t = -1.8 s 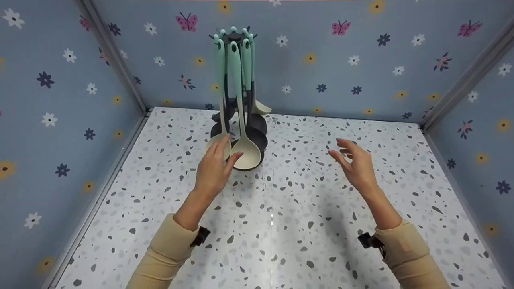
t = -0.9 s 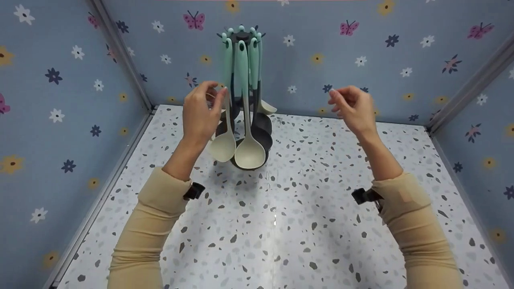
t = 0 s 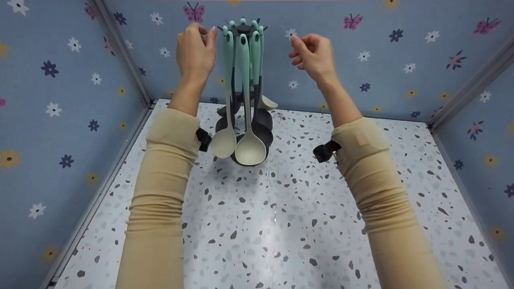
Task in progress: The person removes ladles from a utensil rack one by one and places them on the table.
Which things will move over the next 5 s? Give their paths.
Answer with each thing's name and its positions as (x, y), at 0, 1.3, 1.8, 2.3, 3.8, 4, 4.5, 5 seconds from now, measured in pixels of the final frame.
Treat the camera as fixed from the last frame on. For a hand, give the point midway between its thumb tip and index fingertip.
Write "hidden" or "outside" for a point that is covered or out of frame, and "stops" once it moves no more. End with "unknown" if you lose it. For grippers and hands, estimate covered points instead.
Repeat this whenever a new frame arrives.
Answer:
black utensil rack: (249, 100) (248, 98) (251, 99) (253, 102) (292, 119) (296, 124) (304, 128) (304, 127)
cream ladle with mint handle: (247, 99) (247, 98) (250, 100) (253, 102) (296, 123) (303, 129) (312, 135) (311, 134)
cream ladle with mint handle: (228, 95) (228, 95) (232, 97) (233, 99) (277, 116) (282, 121) (290, 129) (289, 127)
left hand: (207, 29) (216, 25) (219, 26) (221, 27) (272, 44) (281, 48) (289, 55) (292, 55)
right hand: (286, 41) (259, 27) (265, 29) (271, 31) (325, 51) (334, 56) (343, 62) (344, 62)

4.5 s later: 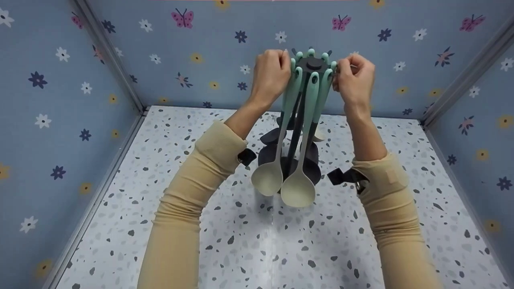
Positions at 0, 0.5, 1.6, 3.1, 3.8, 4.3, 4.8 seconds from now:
left hand: (278, 58) (281, 59) (282, 61) (292, 139) (297, 153) stops
right hand: (332, 64) (333, 63) (321, 69) (317, 70) stops

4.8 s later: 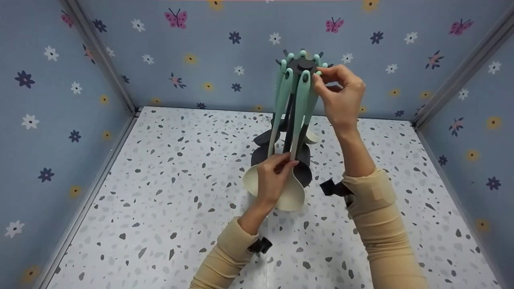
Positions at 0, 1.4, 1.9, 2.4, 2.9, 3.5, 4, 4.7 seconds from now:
cream ladle with mint handle: (296, 138) (239, 154) (239, 164) (243, 173) (243, 176) stops
left hand: (290, 155) (236, 163) (235, 171) (237, 178) (236, 181) (237, 182) (234, 169) (253, 153)

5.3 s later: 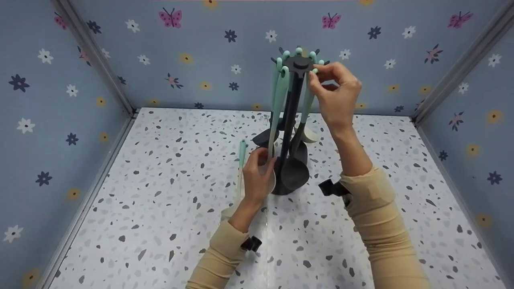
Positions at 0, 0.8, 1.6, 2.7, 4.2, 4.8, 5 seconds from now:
cream ladle with mint handle: (272, 132) (270, 131) (237, 138) (219, 170) (218, 178) stops
left hand: (267, 150) (264, 149) (232, 154) (212, 181) (214, 181) (240, 156) (250, 148)

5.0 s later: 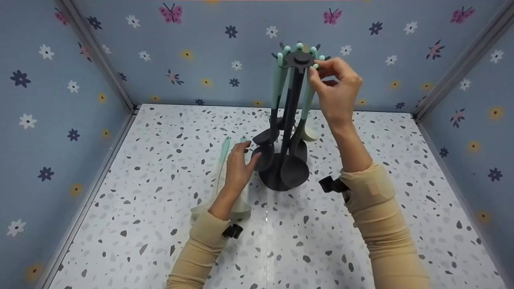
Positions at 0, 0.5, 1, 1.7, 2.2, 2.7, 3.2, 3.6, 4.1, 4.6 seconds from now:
black ladle with mint handle: (274, 112) (274, 112) (274, 113) (267, 109) (248, 113) (217, 124) (199, 144) (194, 157) (194, 168) (195, 172)
left hand: (250, 143) (264, 126) (268, 126) (263, 123) (245, 123) (214, 132) (196, 151) (187, 165) (186, 174) (185, 172)

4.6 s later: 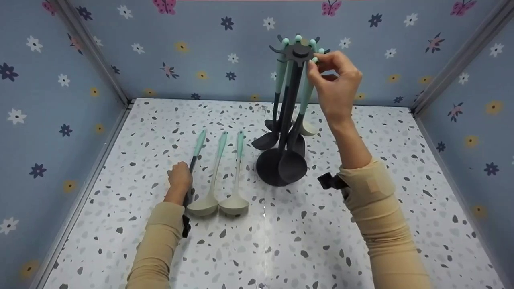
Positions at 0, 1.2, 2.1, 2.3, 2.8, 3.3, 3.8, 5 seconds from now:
black ladle with mint handle: (277, 96) (277, 96) (277, 96) (277, 96) (277, 97) (277, 98) (273, 93) (198, 112)
left hand: (181, 167) (201, 150) (255, 114) (262, 112) (271, 112) (271, 112) (267, 108) (193, 119)

